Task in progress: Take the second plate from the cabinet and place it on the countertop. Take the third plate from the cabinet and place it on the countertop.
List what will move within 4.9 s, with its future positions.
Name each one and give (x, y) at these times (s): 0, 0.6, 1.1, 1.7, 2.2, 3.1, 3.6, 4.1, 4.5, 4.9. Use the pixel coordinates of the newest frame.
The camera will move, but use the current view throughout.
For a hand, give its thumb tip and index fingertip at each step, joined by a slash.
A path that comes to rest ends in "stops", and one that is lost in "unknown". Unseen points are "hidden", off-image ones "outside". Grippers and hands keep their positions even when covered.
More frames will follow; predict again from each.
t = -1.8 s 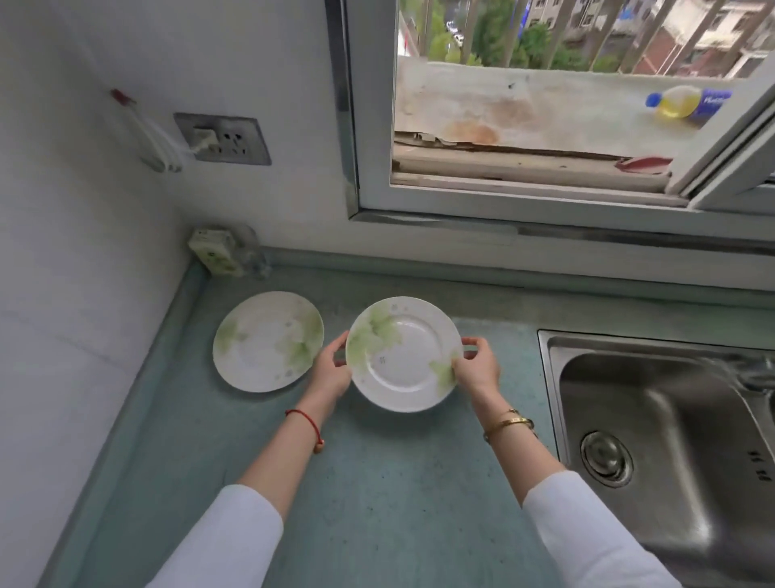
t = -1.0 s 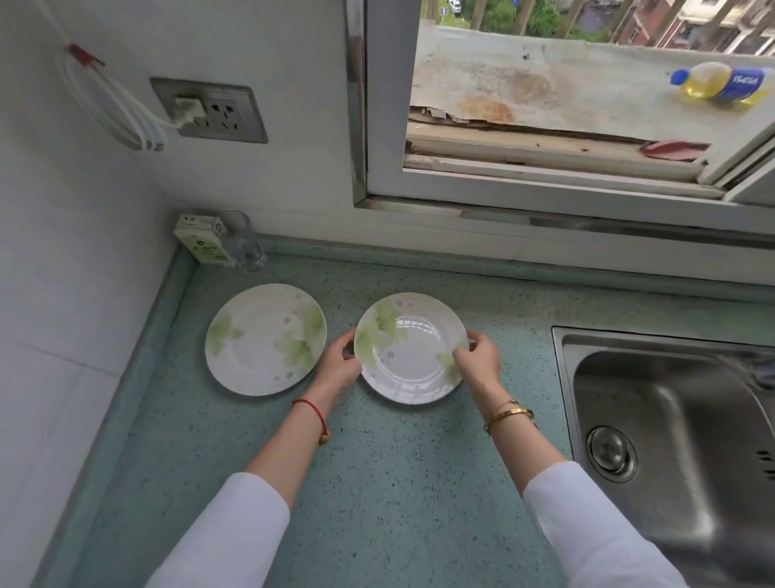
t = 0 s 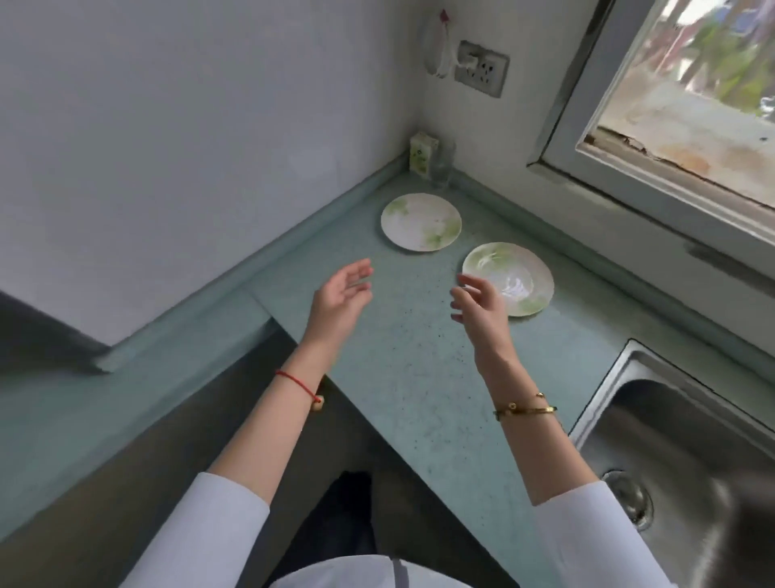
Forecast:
left hand: (368, 295)/(369, 265) outside unknown
right hand: (456, 288)/(457, 276) outside unknown

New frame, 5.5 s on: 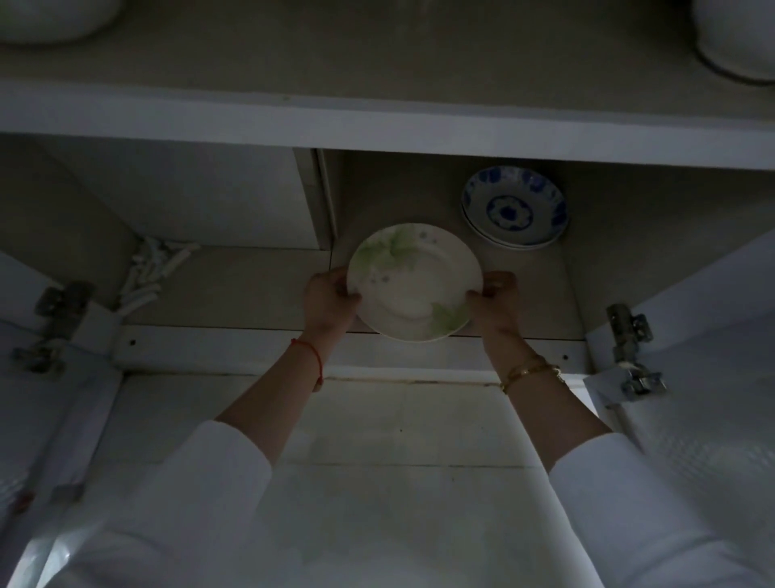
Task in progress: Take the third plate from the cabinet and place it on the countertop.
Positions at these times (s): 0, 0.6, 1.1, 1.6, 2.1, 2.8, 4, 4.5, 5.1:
white plate with green leaf pattern: (414, 281) (402, 329) hidden hidden hidden hidden hidden hidden hidden
left hand: (354, 301)/(359, 286) (308, 350)/(308, 319) unknown
right hand: (471, 302)/(480, 285) (489, 359)/(491, 319) unknown

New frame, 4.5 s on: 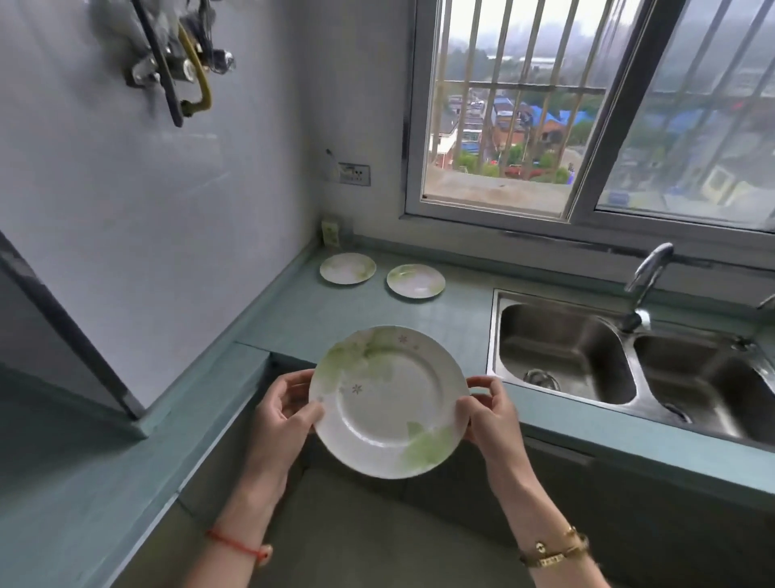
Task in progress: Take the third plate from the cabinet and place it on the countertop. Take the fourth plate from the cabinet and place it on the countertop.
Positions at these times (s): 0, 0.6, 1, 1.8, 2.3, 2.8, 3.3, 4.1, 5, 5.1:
white plate with green leaf pattern: (389, 401) (341, 305) (323, 301) (316, 310) (319, 311) (319, 311) (319, 311) hidden hidden hidden
left hand: (322, 407)/(322, 375) (305, 320)/(297, 299) (294, 317)/(290, 300) (288, 321)/(288, 306) (280, 303)/(275, 295) (267, 302)/(259, 294) (235, 355)/(215, 348) outside unknown
right hand: (458, 403)/(458, 385) (382, 306)/(383, 295) (357, 304)/(358, 296) (347, 312)/(349, 307) (354, 291)/(354, 291) (329, 284)/(322, 282) (287, 309)/(277, 309) (146, 565)/(124, 587) unknown

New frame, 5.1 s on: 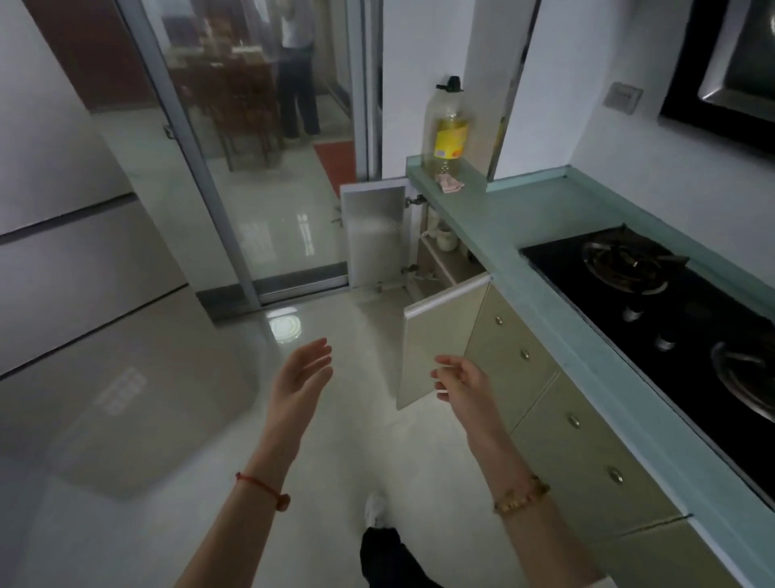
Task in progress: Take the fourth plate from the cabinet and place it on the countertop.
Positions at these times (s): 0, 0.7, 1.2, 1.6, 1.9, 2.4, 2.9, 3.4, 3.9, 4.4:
white plate with green leaf pattern: hidden hidden (457, 314) (457, 314) (457, 314) (457, 314) (459, 322) (459, 324) (435, 311) (421, 265)
left hand: (331, 372)/(329, 344) (304, 212)/(303, 199) (334, 167)/(338, 163) (384, 183)/(390, 184) (410, 214)/(412, 221) (434, 279)/(436, 284) (447, 311)/(450, 310) (445, 314)/(452, 315) (421, 300)/(432, 299) (407, 254)/(422, 251)
right hand: (442, 373)/(434, 361) (370, 230)/(367, 225) (379, 199)/(381, 197) (417, 214)/(415, 216) (434, 242)/(432, 247) (450, 312)/(450, 315) (468, 335)/(474, 340) (467, 338)/(471, 341) (439, 329)/(445, 331) (423, 287)/(431, 288)

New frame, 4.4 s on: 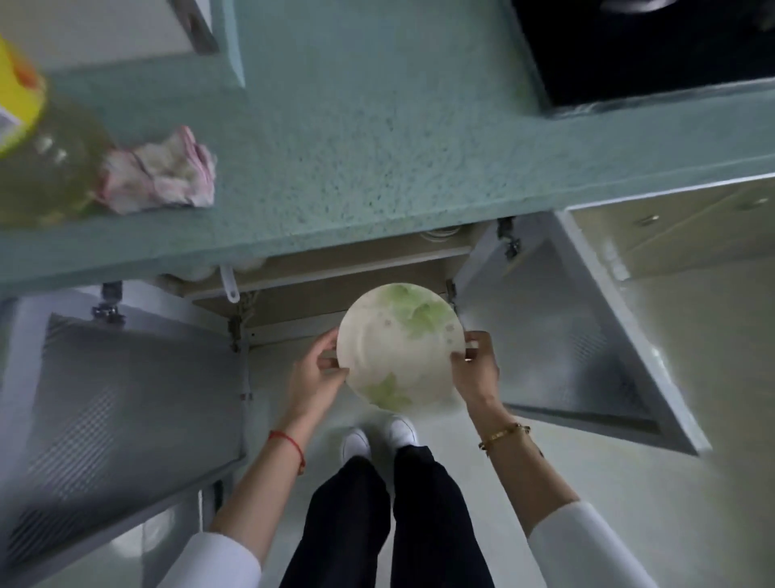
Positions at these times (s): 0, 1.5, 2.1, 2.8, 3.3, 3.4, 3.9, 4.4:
white plate with green leaf pattern: (401, 348) hidden hidden outside outside outside outside outside

